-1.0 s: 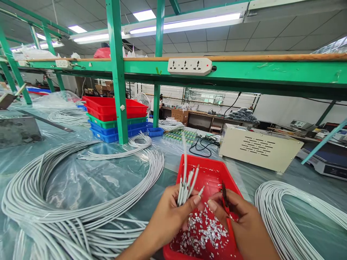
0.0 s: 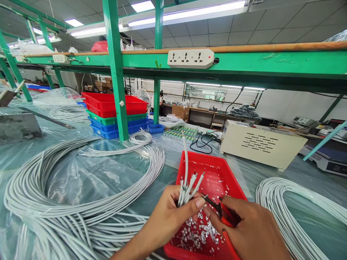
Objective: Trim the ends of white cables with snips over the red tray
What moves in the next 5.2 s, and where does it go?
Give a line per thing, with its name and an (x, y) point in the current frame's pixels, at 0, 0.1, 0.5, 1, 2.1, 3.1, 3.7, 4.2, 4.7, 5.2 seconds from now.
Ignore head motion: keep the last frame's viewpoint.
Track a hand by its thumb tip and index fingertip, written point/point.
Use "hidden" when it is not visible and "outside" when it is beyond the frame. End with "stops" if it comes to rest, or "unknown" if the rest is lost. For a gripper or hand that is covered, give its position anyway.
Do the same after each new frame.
red-handled snips: (222, 214) (222, 215) (223, 215) (223, 221) (224, 224) (233, 207) (229, 201) (228, 199) (225, 197) (238, 206)
bunch of white cables: (184, 196) (184, 197) (185, 197) (181, 200) (183, 201) (187, 203) (191, 205) (192, 204) (190, 200) (187, 201)
left hand: (206, 200)/(202, 215) (206, 201)/(202, 215) (207, 205)/(204, 220) (204, 203)/(200, 207) (203, 202)/(200, 207) (210, 208)/(205, 209) (216, 216)/(208, 213) (213, 209)/(218, 223) (211, 210)/(206, 210) (212, 211)/(205, 211)
right hand: (208, 205)/(231, 226) (209, 206)/(232, 226) (210, 208)/(235, 228) (211, 209)/(235, 236) (209, 217)/(233, 240) (205, 208)/(211, 206) (209, 200)/(211, 203) (210, 200)/(212, 206) (213, 196)/(222, 208) (215, 206)/(213, 201)

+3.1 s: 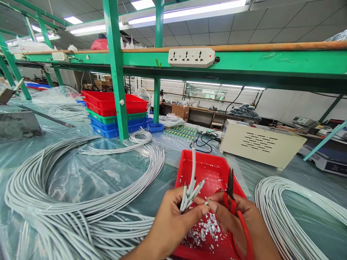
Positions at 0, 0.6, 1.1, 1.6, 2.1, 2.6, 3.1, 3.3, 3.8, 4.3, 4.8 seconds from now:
red-handled snips: (232, 204) (228, 199) (227, 197) (225, 195) (238, 204) (240, 221) (242, 238) (247, 213) (231, 213) (228, 208) (244, 244)
bunch of white cables: (187, 201) (190, 203) (192, 201) (190, 197) (187, 199) (191, 188) (187, 186) (188, 192) (191, 198) (190, 198) (188, 185)
single white cable: hidden hidden hidden hidden hidden hidden hidden hidden hidden (203, 200) (195, 239)
left hand: (209, 206)/(204, 207) (215, 213)/(207, 210) (213, 206)/(217, 220) (210, 207)/(205, 207) (211, 208)/(205, 208) (200, 195)/(203, 195) (202, 193)/(196, 194) (207, 202)/(196, 200) (215, 211)/(205, 206) (213, 212)/(212, 208) (200, 190)/(199, 200)
right hand: (204, 206)/(210, 203) (209, 198)/(210, 201) (209, 198)/(212, 203) (213, 193)/(221, 205) (214, 204)/(212, 199) unknown

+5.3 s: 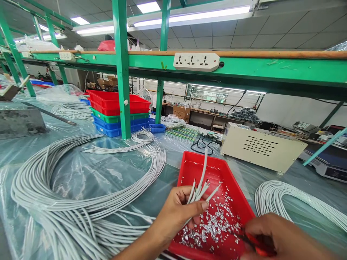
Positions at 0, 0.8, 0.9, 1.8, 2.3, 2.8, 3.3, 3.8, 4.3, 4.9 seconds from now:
red-handled snips: (256, 246) (227, 207) (227, 205) (222, 209) (223, 211) (224, 217) (223, 215) (221, 223) (229, 211) (230, 209)
bunch of white cables: (195, 196) (192, 202) (190, 200) (188, 194) (190, 195) (187, 201) (185, 196) (186, 199) (188, 200) (190, 204)
left hand: (212, 203)/(206, 203) (219, 221)/(211, 212) (216, 209)/(210, 207) (206, 198)/(203, 212) (210, 201)/(207, 219) (207, 202)/(204, 212) (211, 209)/(202, 209) (207, 205)/(201, 210) (208, 209)/(202, 213) (209, 210)/(202, 217)
right hand: (240, 248)/(251, 256) (206, 202)/(210, 208) (207, 200)/(210, 205) (209, 207)/(232, 224) (211, 207)/(234, 225) (210, 212)/(235, 232) (210, 209)/(234, 229) (210, 213)/(223, 234) (205, 206)/(205, 206) (209, 205)/(210, 208)

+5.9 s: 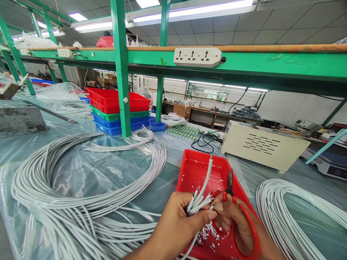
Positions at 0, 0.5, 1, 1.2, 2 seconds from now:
red-handled snips: (230, 200) (232, 199) (231, 197) (230, 195) (242, 206)
bunch of white cables: (195, 204) (198, 203) (194, 198) (193, 197) (190, 199)
left hand: (225, 213)/(231, 224) (214, 203)/(213, 228) (211, 200)/(211, 223) (211, 200)/(212, 224) (215, 211)/(207, 210)
right hand: (214, 201)/(222, 216) (213, 199)/(222, 215) (214, 196)/(219, 206) (216, 192)/(227, 205) (216, 200)/(215, 204)

